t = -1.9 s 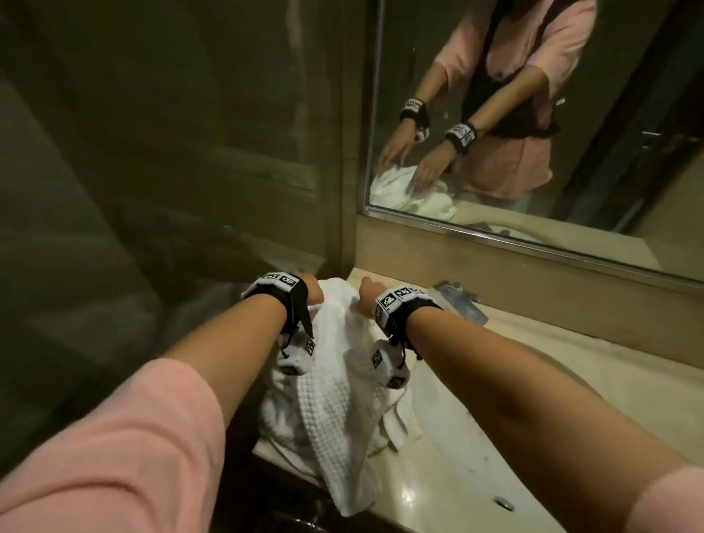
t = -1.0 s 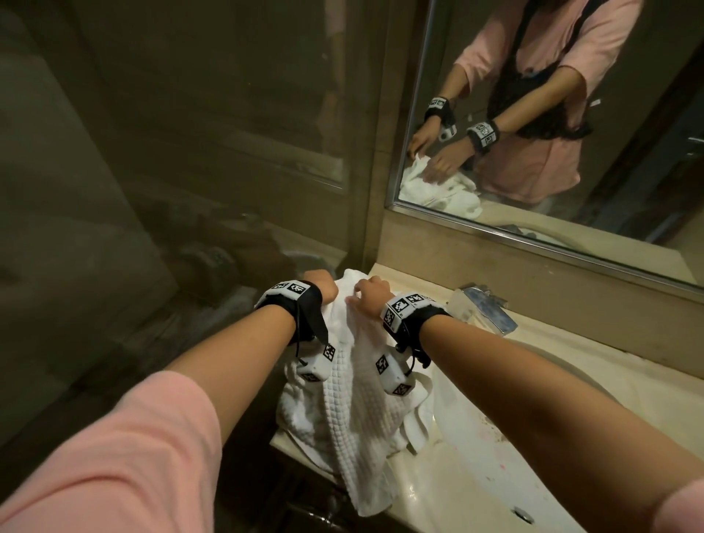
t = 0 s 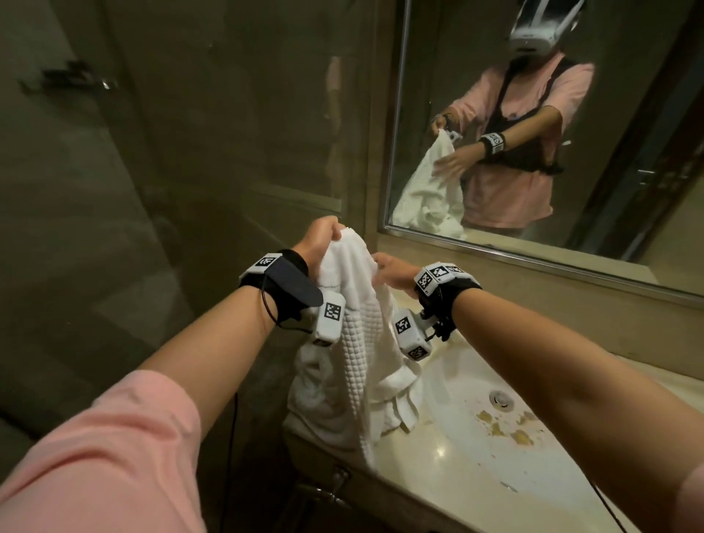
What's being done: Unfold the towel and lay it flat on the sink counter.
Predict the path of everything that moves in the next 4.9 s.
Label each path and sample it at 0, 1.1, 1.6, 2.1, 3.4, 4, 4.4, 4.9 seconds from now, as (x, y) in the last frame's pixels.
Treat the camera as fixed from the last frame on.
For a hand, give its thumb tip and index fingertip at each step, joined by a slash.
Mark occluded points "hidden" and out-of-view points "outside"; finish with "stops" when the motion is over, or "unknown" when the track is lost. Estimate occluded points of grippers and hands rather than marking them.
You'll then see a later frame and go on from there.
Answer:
white textured towel: (357, 335) (503, 401) outside outside outside outside outside outside
left hand: (342, 240)/(342, 238) (425, 273)/(441, 277) (623, 369)/(597, 395) outside outside outside outside outside
right hand: (371, 284)/(364, 277) (530, 254)/(524, 256) outside outside outside outside outside outside

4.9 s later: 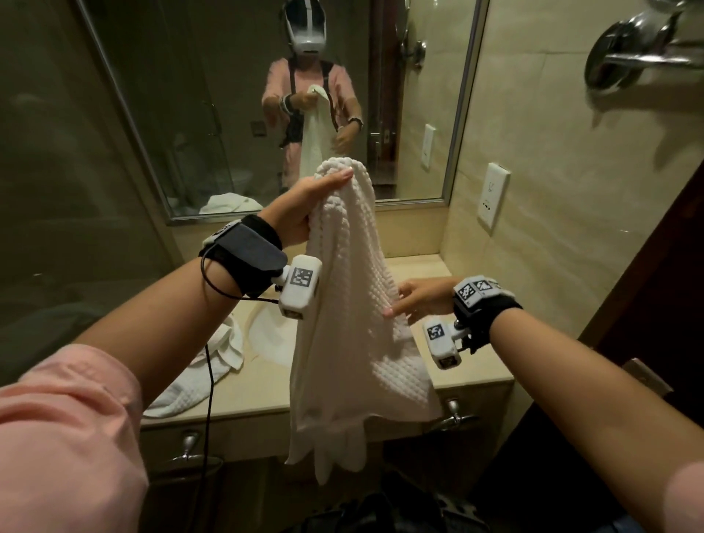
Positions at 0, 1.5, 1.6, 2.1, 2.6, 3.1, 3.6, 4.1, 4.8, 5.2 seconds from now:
white textured towel: (352, 330) (380, 396) (383, 395) (400, 347) (379, 308) (381, 310) (379, 308) (381, 319) stops
left hand: (354, 175)/(362, 186) (324, 295)/(318, 301) (328, 287)/(320, 296) (326, 246)/(318, 257) (307, 218)/(310, 222) (303, 228)/(301, 239) (300, 242)/(294, 254) (306, 258)/(297, 273) (305, 266)/(298, 272) (299, 262)/(298, 264)
right hand: (384, 316)/(386, 316) (486, 319)/(497, 319) (492, 311)/(498, 310) (492, 251)/(505, 245) (439, 205)/(448, 207) (426, 220)/(434, 224) (415, 223)/(421, 229) (414, 244)/(423, 250) (425, 262)/(435, 262) (434, 252)/(437, 259)

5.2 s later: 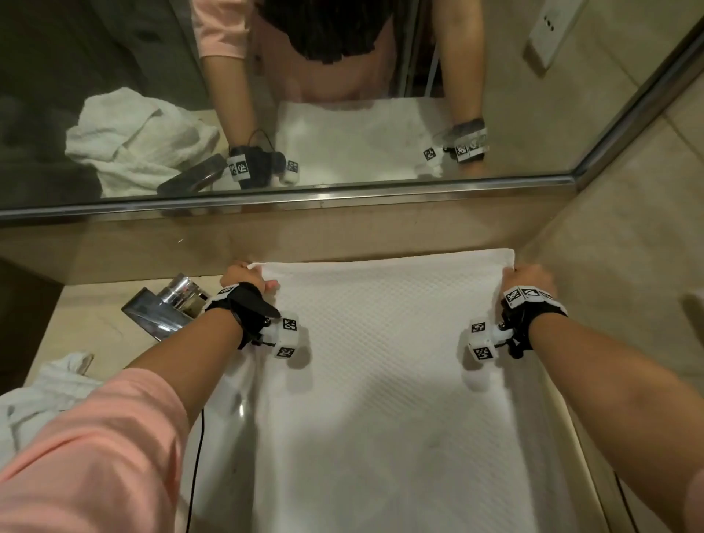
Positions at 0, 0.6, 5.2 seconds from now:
white textured towel: (396, 407) (395, 406) (399, 496)
left hand: (258, 268)/(256, 270) (258, 279)/(248, 288) outside
right hand: (511, 270)/(511, 279) (499, 273)/(504, 271) outside

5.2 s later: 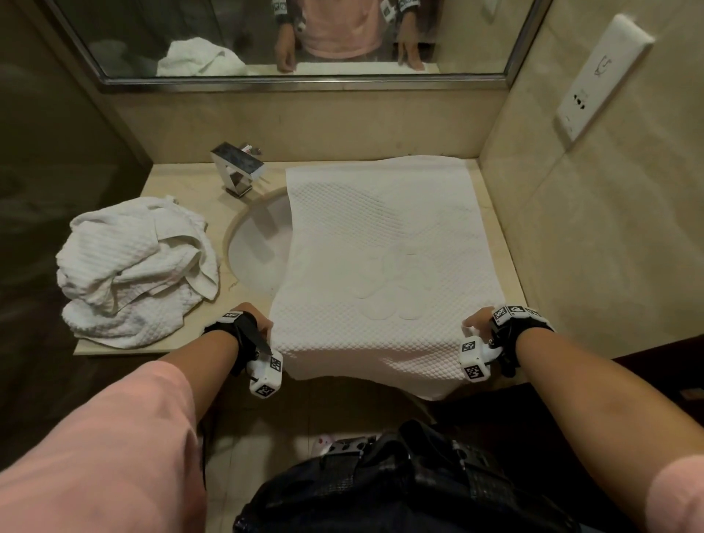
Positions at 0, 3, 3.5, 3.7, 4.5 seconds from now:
left hand: (275, 331)/(261, 335) (282, 354)/(261, 334) (276, 358)/(260, 348) (273, 336)/(271, 339) (283, 285)/(277, 287)
right hand: (464, 322)/(475, 333) (496, 338)/(495, 341) (506, 337)/(507, 342) (501, 336)/(500, 332) (453, 282)/(471, 274)

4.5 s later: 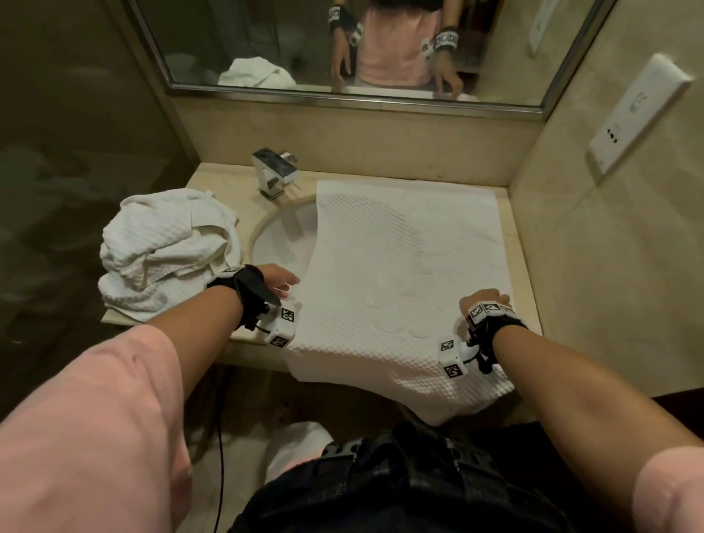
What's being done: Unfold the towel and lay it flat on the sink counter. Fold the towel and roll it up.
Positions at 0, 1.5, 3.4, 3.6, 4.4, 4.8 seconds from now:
white textured towel: (401, 291) (388, 253) (464, 289) (464, 282) (449, 275) (453, 271)
left hand: (298, 282)/(293, 284) (319, 247)/(315, 256) (468, 190)/(474, 170) (494, 209)/(500, 191) (432, 190)/(432, 185) (435, 183)/(428, 191)
right hand: (466, 302)/(486, 297) (298, 285)/(305, 289) (531, 310)/(531, 304) (528, 304)/(532, 303) (482, 197)/(506, 216) (500, 192)/(499, 208)

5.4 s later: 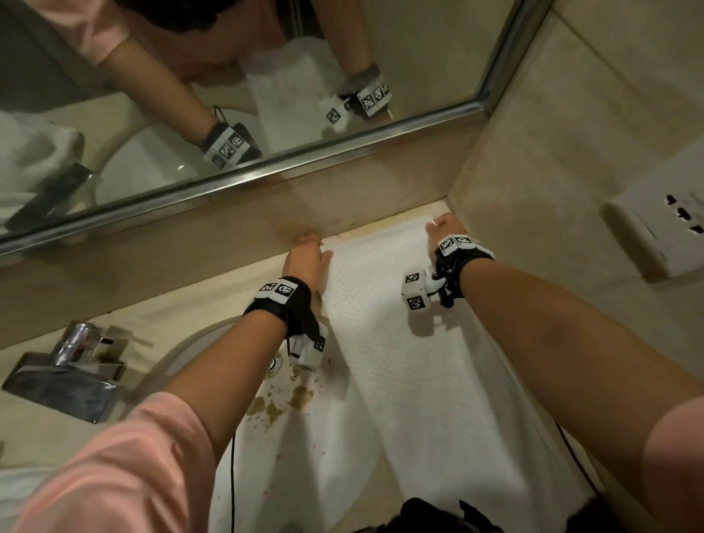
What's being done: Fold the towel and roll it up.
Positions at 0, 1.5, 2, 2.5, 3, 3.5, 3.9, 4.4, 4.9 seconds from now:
white textured towel: (429, 368) (427, 367) (426, 381) (429, 396) (440, 407) (441, 409) (435, 404) (444, 417) (440, 414)
left hand: (329, 251)/(319, 248) (299, 258)/(307, 260) (318, 279)/(315, 275) (334, 344)/(328, 337) (365, 411)/(365, 423) (379, 412)/(376, 440) (371, 411)/(374, 429) (390, 421)/(384, 439) (391, 416)/(384, 442)
right hand: (430, 223)/(433, 227) (420, 224)/(435, 232) (459, 288)/(469, 295) (516, 385)/(523, 395) (526, 409)/(530, 413) (537, 414)/(533, 419) (541, 416)/(545, 417) (535, 452)/(557, 470) (545, 474)/(567, 488)

